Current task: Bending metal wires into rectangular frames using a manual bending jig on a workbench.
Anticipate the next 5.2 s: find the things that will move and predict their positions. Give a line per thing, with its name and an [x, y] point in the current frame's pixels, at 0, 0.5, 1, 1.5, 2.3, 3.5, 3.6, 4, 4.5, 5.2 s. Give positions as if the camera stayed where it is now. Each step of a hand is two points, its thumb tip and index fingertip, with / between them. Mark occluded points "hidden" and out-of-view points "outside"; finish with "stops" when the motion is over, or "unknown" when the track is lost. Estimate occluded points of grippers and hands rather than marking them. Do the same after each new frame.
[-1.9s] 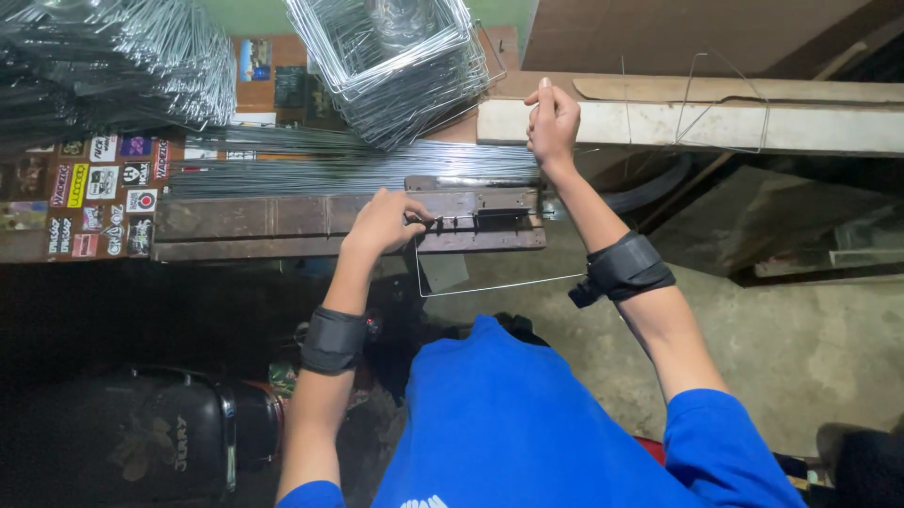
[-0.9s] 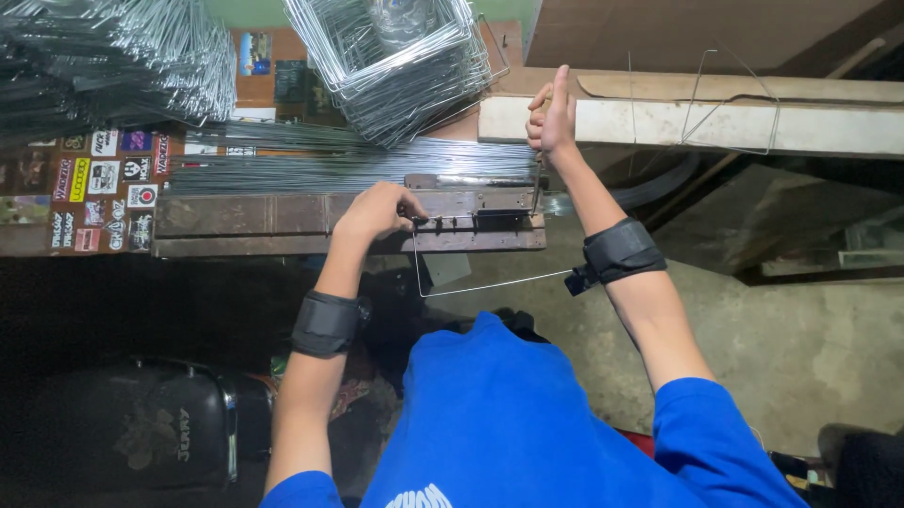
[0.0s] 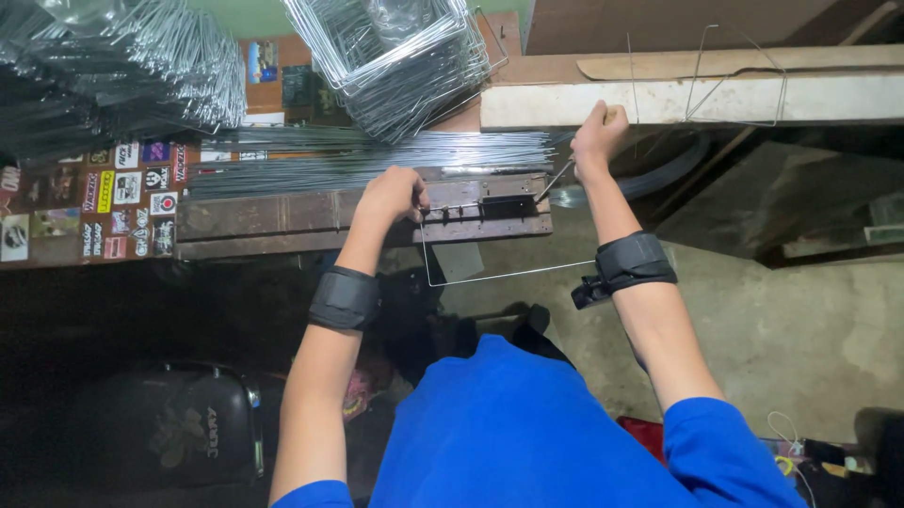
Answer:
bent metal wire frame: [483, 255] [485, 257] [483, 259] [486, 257] [487, 248] [481, 203] [480, 211] [490, 217] stops
wooden-handled bending lever: [571, 164] [585, 184] [590, 202] [586, 215] [575, 261] [573, 191] [564, 192] [569, 193] [577, 191] [556, 148]
left hand: [414, 216]/[421, 204] [415, 217]/[420, 203] [415, 219]/[420, 204] [414, 223]/[419, 206] [419, 217]/[424, 200] [410, 215]/[426, 182] [412, 220]/[425, 178] [418, 215]/[428, 194] [423, 208]/[430, 192] [421, 198]/[433, 188]
right hand: [602, 96]/[597, 119] [597, 154]/[629, 151] [614, 183]/[638, 195] [613, 197]/[635, 214] [544, 274]/[544, 249] [546, 178]/[545, 175] [539, 183]/[539, 179] [545, 187]/[542, 181] [556, 183]/[555, 176] [551, 70]/[558, 92]

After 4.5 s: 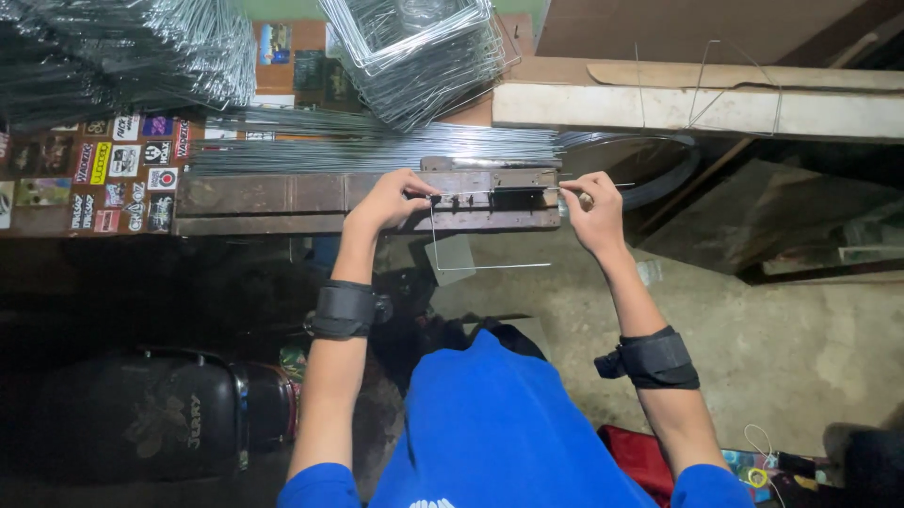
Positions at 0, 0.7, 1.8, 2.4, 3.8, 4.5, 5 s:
bent metal wire frame: [497, 222] [494, 227] [491, 236] [495, 240] [496, 234] [487, 238] [487, 235]
wooden-handled bending lever: [585, 200] [567, 157] [561, 156] [587, 170] [597, 202] [593, 217] [591, 216]
right hand: [564, 191]/[564, 184] [567, 80]/[573, 101] [575, 87]/[578, 103] [622, 118]/[625, 134] [650, 186]/[645, 198] [641, 208]/[638, 220] [634, 219]/[638, 228]

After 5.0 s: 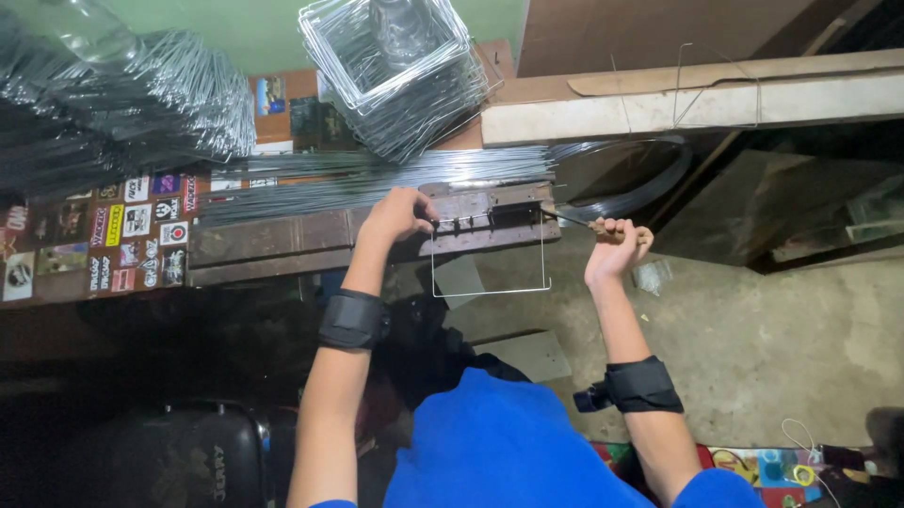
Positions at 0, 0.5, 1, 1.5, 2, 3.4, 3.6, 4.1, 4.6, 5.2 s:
bent metal wire frame: [489, 254] [485, 254] [493, 243] [493, 251] [485, 229] [509, 259] [515, 262] [515, 268] stops
wooden-handled bending lever: [588, 224] [586, 227] [600, 205] [581, 286] [582, 236] [552, 209] [562, 205] [585, 212] [563, 170] [539, 154]
left hand: [429, 234]/[430, 217] [426, 228]/[428, 213] [429, 224]/[429, 213] [427, 227]/[430, 213] [421, 211]/[423, 198] [469, 227]/[466, 207] [470, 226]/[465, 200] [462, 229]/[465, 215] stops
right hand: [630, 223]/[635, 231] [624, 222]/[629, 228] [601, 195]/[605, 187] [549, 268]/[549, 261] [558, 231]/[561, 226] [528, 205]/[530, 199] [539, 199]/[540, 192] [562, 206]/[558, 200] [572, 97]/[562, 118] [519, 97]/[521, 120]

